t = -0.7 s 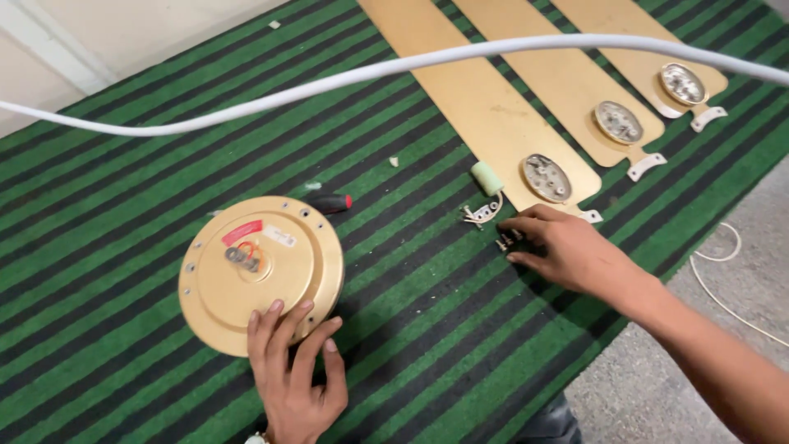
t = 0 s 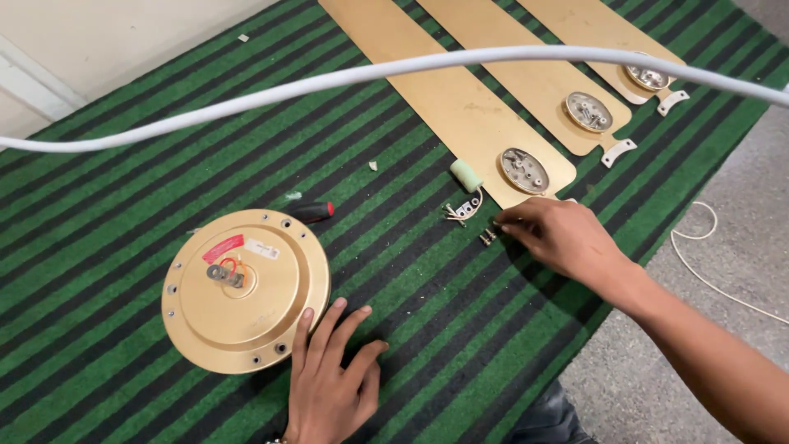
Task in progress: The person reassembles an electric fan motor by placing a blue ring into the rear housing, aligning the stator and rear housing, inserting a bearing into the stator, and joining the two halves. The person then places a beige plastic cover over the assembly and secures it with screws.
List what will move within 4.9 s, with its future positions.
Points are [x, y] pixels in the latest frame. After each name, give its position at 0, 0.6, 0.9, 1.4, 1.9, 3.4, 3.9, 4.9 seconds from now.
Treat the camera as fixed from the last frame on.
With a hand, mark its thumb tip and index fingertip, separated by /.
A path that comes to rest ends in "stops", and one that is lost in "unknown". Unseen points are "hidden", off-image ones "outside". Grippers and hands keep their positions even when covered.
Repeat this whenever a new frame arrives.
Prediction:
small metal screw: [497, 223] [333, 289] [286, 334] [273, 355] [266, 358] hidden [274, 354] [271, 362]
left hand: [368, 359]/[378, 348] [293, 353]/[265, 322] [301, 350]/[276, 318] [310, 348]/[281, 320] [309, 349]/[272, 323] [307, 354]/[274, 325] stops
right hand: [508, 231]/[501, 220] [348, 289]/[333, 276] [298, 335]/[281, 324] [291, 356]/[274, 344] [301, 359]/[264, 352] [303, 356]/[285, 343] [297, 358]/[290, 339] [291, 365]/[283, 353]

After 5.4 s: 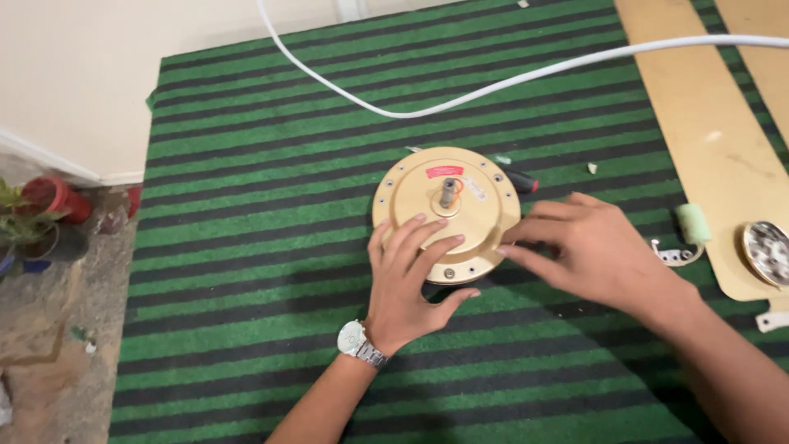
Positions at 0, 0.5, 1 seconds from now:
left hand: [474, 292]/[458, 239] [462, 291]/[448, 236] [458, 287]/[447, 235]
right hand: [507, 258]/[508, 244] [695, 287]/[695, 278] [682, 304]/[687, 288]

